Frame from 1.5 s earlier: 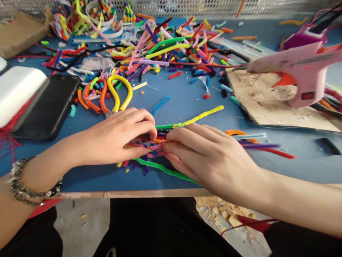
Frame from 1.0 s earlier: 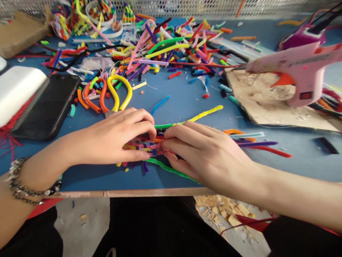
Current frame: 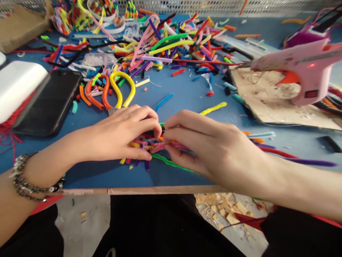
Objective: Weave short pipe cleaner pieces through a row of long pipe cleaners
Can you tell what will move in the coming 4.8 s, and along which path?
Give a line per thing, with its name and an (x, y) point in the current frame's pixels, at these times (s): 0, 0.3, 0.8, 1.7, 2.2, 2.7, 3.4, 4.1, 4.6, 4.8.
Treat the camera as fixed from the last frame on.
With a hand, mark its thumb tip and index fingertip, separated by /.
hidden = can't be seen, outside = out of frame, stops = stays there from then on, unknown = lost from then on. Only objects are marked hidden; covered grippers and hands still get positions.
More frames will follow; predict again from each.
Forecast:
multicolored pipe cleaner weave: (158, 145) (158, 145) (154, 144) (150, 144) (143, 142) (143, 141) (137, 142) (142, 141) (145, 141) (146, 141)
left hand: (151, 155)/(155, 139) (147, 155)/(155, 139) (151, 140)/(154, 140) (144, 145)/(156, 140) (143, 126)/(137, 132) (129, 159)/(128, 158) (126, 162)/(134, 159) (153, 217)/(142, 163) (149, 216)/(140, 168) (133, 174)/(141, 166)
right hand: (170, 143)/(167, 149) (171, 145)/(171, 150) (165, 151)/(167, 158) (164, 150)/(167, 158) (153, 149)/(149, 150) (142, 154)/(136, 159) (139, 152)/(137, 160) (140, 151)/(139, 158) (141, 151)/(140, 159) (146, 146)/(139, 152)

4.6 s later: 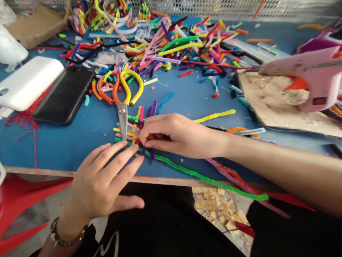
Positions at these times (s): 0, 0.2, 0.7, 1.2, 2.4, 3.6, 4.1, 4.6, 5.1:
multicolored pipe cleaner weave: (150, 134) (151, 134) (154, 136) (156, 136) (157, 132) (168, 138) stops
left hand: (149, 199)/(143, 158) (137, 163)/(144, 156) (142, 151)/(147, 147) (139, 150)/(144, 147) (176, 184)/(157, 151) (167, 148)/(159, 115) (169, 147)/(157, 116) (164, 148)/(157, 116) (158, 141)/(159, 118)
right hand: (145, 143)/(144, 149) (150, 138)/(143, 144) (160, 163)/(164, 165) (166, 147)/(161, 154) (167, 144)/(163, 146) (166, 147)/(165, 131) (167, 139)/(162, 126) (162, 144)/(159, 128) (167, 139)/(161, 128)

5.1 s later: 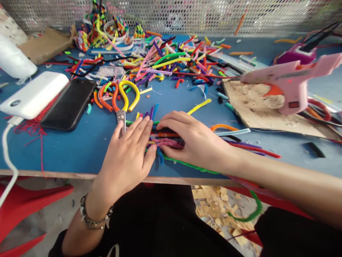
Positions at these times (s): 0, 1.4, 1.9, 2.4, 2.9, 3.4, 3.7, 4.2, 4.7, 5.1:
multicolored pipe cleaner weave: (161, 138) (164, 138) (159, 138) (157, 137) (151, 139) (150, 138) (150, 137) (150, 137) (150, 137) (152, 135)
left hand: (153, 143)/(154, 123) (153, 142)/(154, 123) (146, 146)/(149, 123) (145, 143)/(150, 124) (129, 140)/(134, 122) (132, 146)/(139, 119) (136, 143)/(140, 121) (131, 141)/(136, 121) (131, 141)/(132, 123) (123, 139)/(127, 119)
right hand: (162, 142)/(156, 132) (157, 142)/(158, 137) (157, 142)/(154, 130) (154, 143)/(151, 130) (153, 144)/(151, 132) (153, 145)/(151, 132) (152, 144)/(151, 131) (153, 144)/(150, 130) (151, 142)/(149, 130) (149, 142)/(147, 123)

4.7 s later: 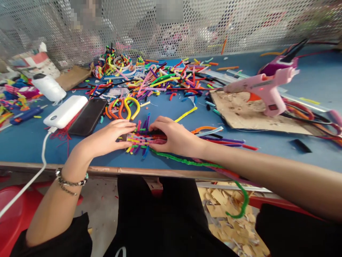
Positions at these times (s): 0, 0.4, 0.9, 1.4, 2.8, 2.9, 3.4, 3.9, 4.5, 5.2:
multicolored pipe cleaner weave: (150, 139) (152, 138) (152, 141) (174, 129) (184, 130) (183, 130) (183, 130) (183, 131) (182, 126) (174, 136)
left hand: (134, 142)/(136, 129) (128, 141)/(131, 126) (126, 134)/(122, 109) (131, 124)/(125, 112) (178, 99)/(163, 110) (179, 99)/(162, 111) (177, 103)/(162, 113) (177, 100)/(161, 112) (173, 110)/(161, 116) (149, 147)/(154, 144)
right hand: (150, 144)/(148, 134) (148, 143)/(147, 128) (144, 139)/(155, 138) (173, 121)/(191, 120) (174, 108)/(173, 112) (175, 108)/(175, 112) (175, 112)/(177, 113) (176, 113)/(173, 112) (176, 110)/(186, 117) (171, 128)/(162, 123)

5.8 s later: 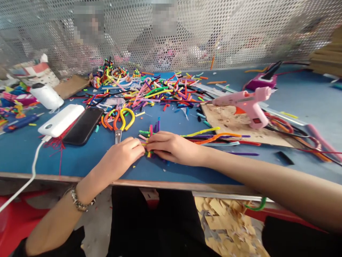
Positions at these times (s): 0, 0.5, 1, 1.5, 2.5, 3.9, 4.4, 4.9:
left hand: (143, 152)/(141, 155) (143, 164)/(147, 144) (144, 164)/(147, 140) (163, 175)/(148, 139) (163, 175)/(148, 138) (160, 172)/(147, 138) (159, 165)/(148, 136) (150, 187)/(154, 153)
right hand: (153, 150)/(142, 152) (154, 151)/(144, 151) (156, 149)/(146, 150) (159, 145)/(147, 143) (160, 148)/(146, 145) (158, 150)/(146, 151) (170, 143)/(161, 134) (179, 163)/(161, 149)

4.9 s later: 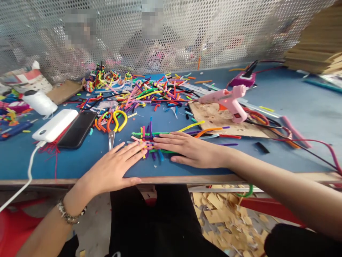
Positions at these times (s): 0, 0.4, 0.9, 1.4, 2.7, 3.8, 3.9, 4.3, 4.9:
multicolored pipe cleaner weave: (156, 145) (156, 145) (157, 144) (155, 144) (155, 139) (156, 142) (156, 143) (154, 145) (152, 153)
left hand: (143, 183)/(146, 152) (136, 188)/(143, 157) (153, 152)/(155, 130) (152, 153)/(148, 128) (145, 135)/(140, 123) (153, 130)/(143, 132) (152, 130)/(141, 133) (150, 135)/(140, 137) (139, 137)/(137, 121)
right hand: (169, 159)/(152, 147) (172, 156)/(157, 152) (170, 158)/(153, 149) (160, 145)/(148, 135) (160, 143)/(157, 129) (151, 128)/(155, 125) (151, 128)/(154, 124) (151, 125)/(161, 130) (159, 148)/(150, 137)

